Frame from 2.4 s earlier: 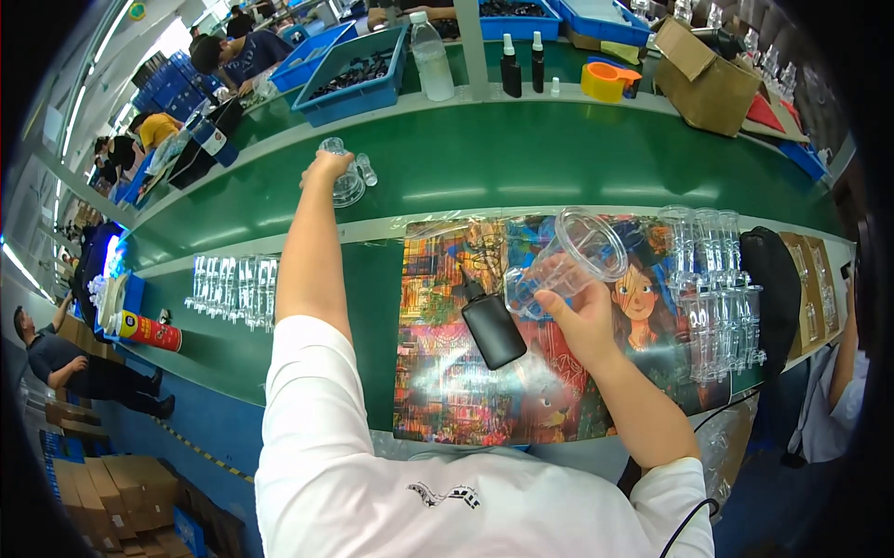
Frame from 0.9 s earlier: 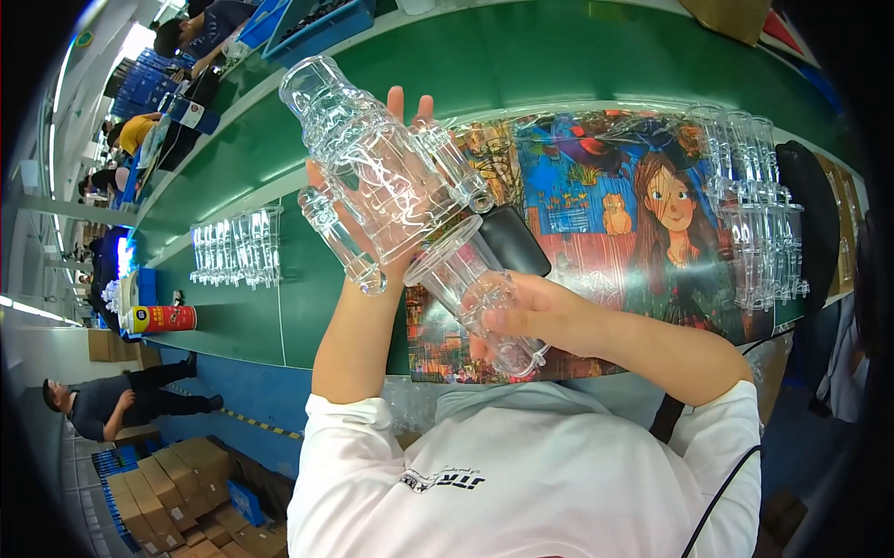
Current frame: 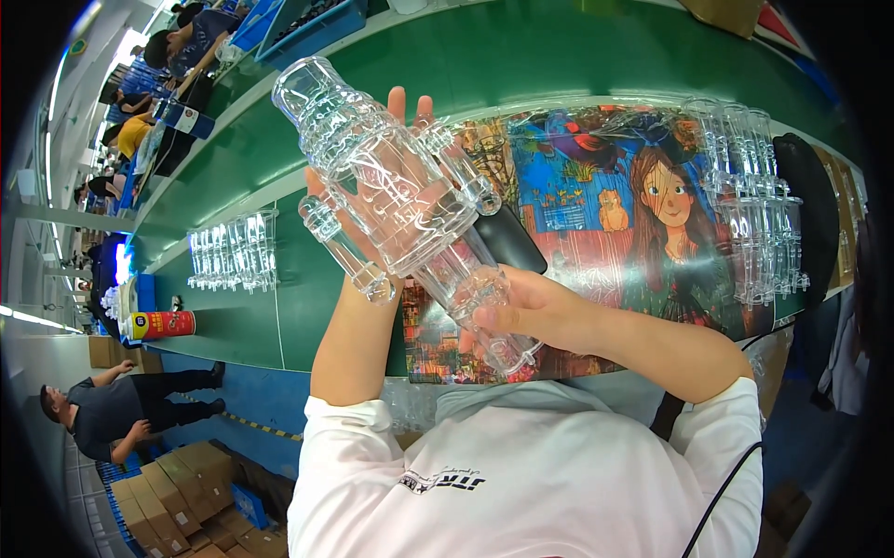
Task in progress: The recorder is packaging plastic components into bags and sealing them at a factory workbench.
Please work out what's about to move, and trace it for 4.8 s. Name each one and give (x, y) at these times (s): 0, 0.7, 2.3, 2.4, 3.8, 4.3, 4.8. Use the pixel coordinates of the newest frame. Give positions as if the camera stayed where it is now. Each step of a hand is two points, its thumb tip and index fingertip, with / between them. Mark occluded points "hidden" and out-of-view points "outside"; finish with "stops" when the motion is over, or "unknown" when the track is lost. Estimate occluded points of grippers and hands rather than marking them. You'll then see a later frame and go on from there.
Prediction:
clear plastic nutcracker torso: (381, 173) (380, 176) (372, 181) (372, 181) (392, 181) (413, 200) (387, 202)
clear plastic nutcracker legs: (475, 300) (476, 300) (480, 300) (481, 300) (508, 289) (535, 319) (530, 321)
left hand: (293, 174)/(370, 99) (293, 177)/(378, 105) (283, 190)/(369, 103) (283, 188)/(367, 102) (294, 150)/(346, 122) (302, 143)/(360, 126) (307, 178)/(344, 104)
right hand: (480, 314)/(456, 301) (482, 314)/(457, 301) (481, 323)/(458, 304) (482, 324)/(459, 304) (499, 300)/(482, 252) (561, 298)/(474, 321) (516, 348)/(478, 287)

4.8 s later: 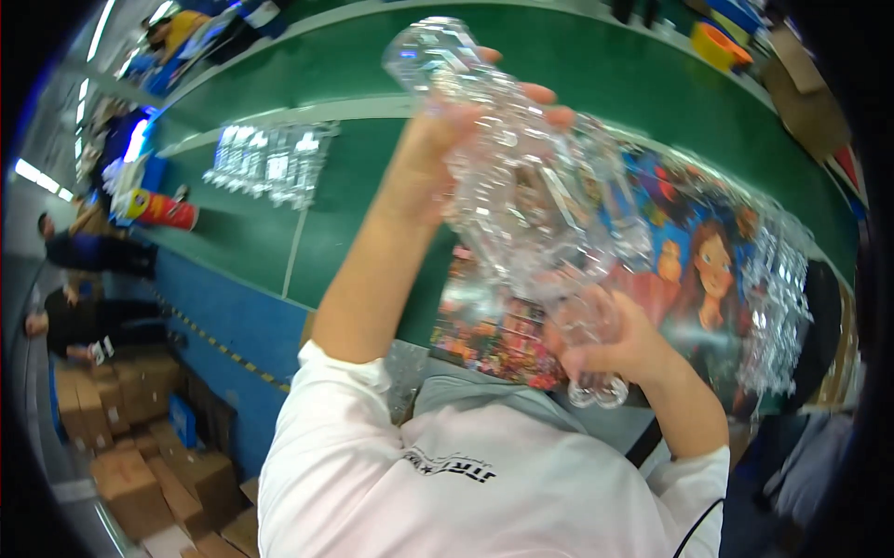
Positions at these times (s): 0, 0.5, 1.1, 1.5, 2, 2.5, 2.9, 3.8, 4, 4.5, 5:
clear plastic nutcracker torso: (510, 167) (464, 198) (498, 166) (452, 18) (443, 47) (262, 90) stops
clear plastic nutcracker legs: (584, 335) (583, 352) (618, 344) (585, 52) (531, 54) (308, 69) stops
left hand: (454, 103)/(496, 52) (513, 104)/(514, 58) (473, 70)/(501, 50) (397, 3)/(426, 6) (416, 35)/(395, 57) (417, 125)/(425, 105) (384, 331)/(393, 331) (411, 322)/(407, 320) (399, 331)/(398, 326) (404, 325)/(398, 316) (405, 334)/(400, 326)
right hand: (566, 356)/(540, 285) (584, 344)/(557, 275) (645, 287)/(598, 236) (714, 200)/(703, 189) (682, 199)/(678, 195) (632, 213)/(637, 202) (656, 225)/(661, 209) (697, 319)/(703, 303) (669, 310)/(675, 296) (661, 327)/(669, 317) (624, 333)/(633, 325)

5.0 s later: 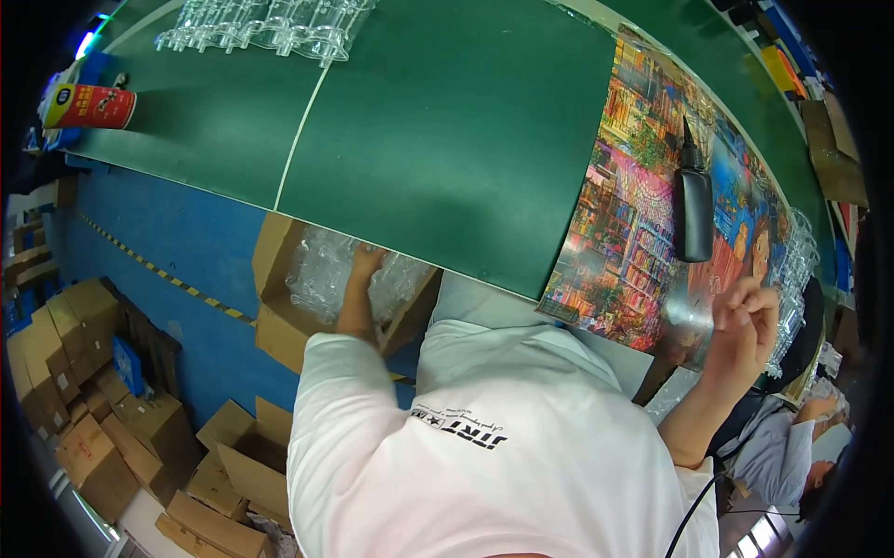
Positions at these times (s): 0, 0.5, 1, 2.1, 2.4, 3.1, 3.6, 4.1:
clear plastic nutcracker legs: hidden (413, 304) (433, 105) outside (413, 0) (397, 21) stops
bunch of clear plastic bags: hidden (389, 346) (274, 306) (266, 144) (264, 146) (378, 291) (368, 291) (355, 292)
left hand: (387, 247)/(379, 236) (372, 380)/(351, 337) (226, 338)/(243, 327) (326, 73)/(332, 68) (324, 83)/(331, 79) (387, 269)/(379, 263) (399, 252)/(393, 245) (366, 264)/(362, 259)
right hand: (741, 313)/(747, 308) (547, 360)/(539, 329) (546, 110)/(546, 91) outside outside (637, 293)/(638, 277) (662, 302)/(665, 296) (658, 290)/(658, 283)

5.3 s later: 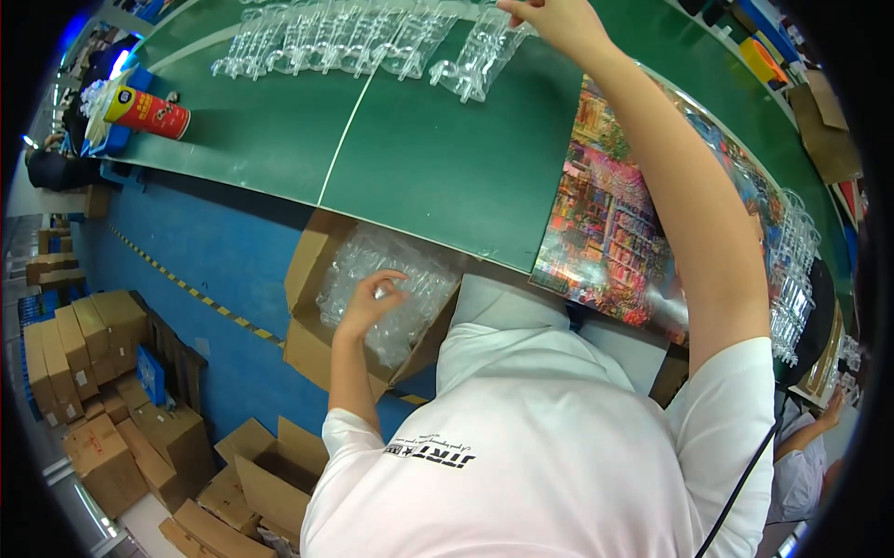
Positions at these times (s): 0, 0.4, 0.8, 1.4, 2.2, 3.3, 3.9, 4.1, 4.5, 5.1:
clear plastic nutcracker legs: (479, 56) (473, 75) stops
clear plastic nutcracker legs: hidden hidden hidden (396, 333) (472, 217) (530, 74) (548, 76) stops
bunch of clear plastic bags: (391, 318) (409, 329) (429, 335) (369, 359) (411, 299) (345, 324) (432, 317) (427, 320) (416, 327) (372, 353)
left hand: (405, 295)/(406, 284) (408, 303)/(406, 302) (429, 303)/(430, 311) (369, 325)/(368, 298) (328, 232)/(364, 218) (312, 291)/(321, 297) (430, 288)/(430, 289) (454, 263)/(450, 268) (449, 263)/(444, 267) (349, 319)/(358, 271)
right hand: (503, 7)/(513, 10) (544, 24)/(553, 2) (675, 245)/(675, 217) (565, 287)/(547, 269) (546, 255)/(554, 204) (562, 48)/(561, 50) (596, 25)/(594, 25) (692, 95)/(683, 69) (743, 206)/(733, 179) (512, 321)/(484, 303)

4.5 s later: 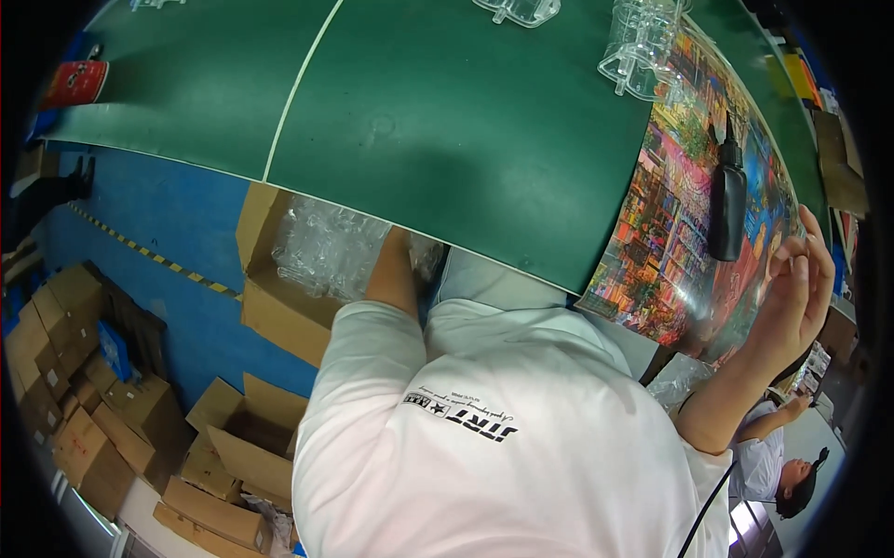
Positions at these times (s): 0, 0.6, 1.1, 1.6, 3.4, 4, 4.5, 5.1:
clear plastic nutcracker legs: hidden (392, 292) (446, 261) (711, 113) (679, 68) stops
clear plastic nutcracker legs: hidden hidden hidden hidden (330, 294) (642, 306) (647, 334) (671, 297)
bunch of clear plastic bags: (391, 287) (358, 366) (391, 414) (286, 287) (322, 316) (479, 435) (431, 351) (467, 372)
left hand: (425, 206)/(416, 208) (326, 335)/(330, 254) (303, 379)/(318, 322) (203, 300)/(203, 309) (287, 293)/(294, 278) (478, 444)/(399, 248) (441, 294)/(415, 209) (434, 283)/(425, 307)
right hand: (802, 263)/(803, 234) (570, 377)/(550, 371) (572, 342)/(552, 305) (779, 112)/(763, 104) (598, 325)/(582, 264) (541, 401)/(580, 264) (688, 396)/(777, 347) (665, 315)/(686, 308)

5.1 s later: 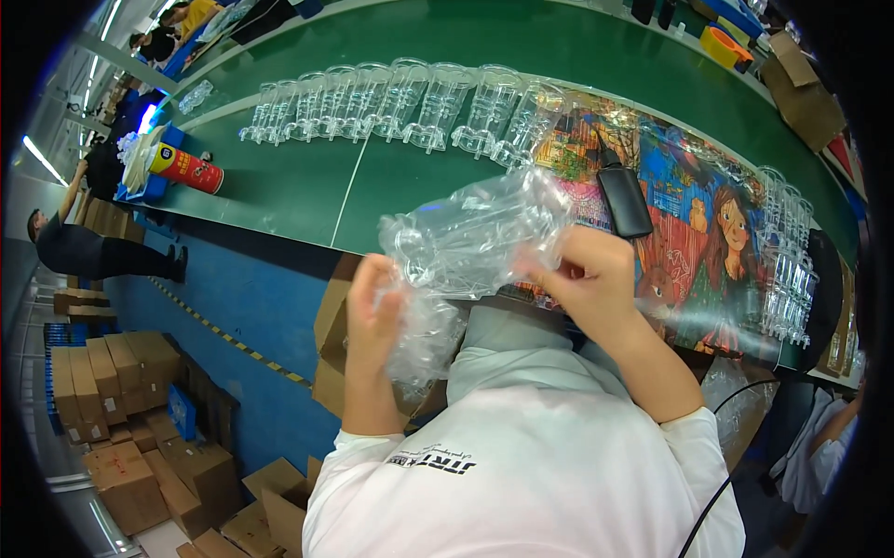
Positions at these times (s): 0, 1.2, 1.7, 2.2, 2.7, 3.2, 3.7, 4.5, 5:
clear plastic nutcracker legs: (472, 237) (439, 250) (223, 175) (231, 190) stops
clear plastic nutcracker legs: hidden hidden hidden hidden hidden hidden hidden (439, 323) (456, 331)
bunch of clear plastic bags: (422, 335) (414, 337) (248, 232) (246, 249) (374, 354) hidden hidden (418, 382) (443, 405)
left hand: (392, 275)/(394, 293) (402, 297)/(379, 242) (232, 197)/(215, 199) (235, 219)/(216, 220) (373, 334)/(370, 327) (392, 267)/(382, 259) (371, 277)/(371, 275) (402, 357)/(410, 358) (413, 378)/(431, 373)
right hand: (525, 269)/(546, 262) (502, 271)/(504, 242) (536, 269)/(533, 240) (551, 264)/(550, 241) (544, 280)/(537, 263) (553, 293)/(548, 284) (549, 290)/(542, 282) (463, 328)/(465, 314) (482, 333)/(489, 314)

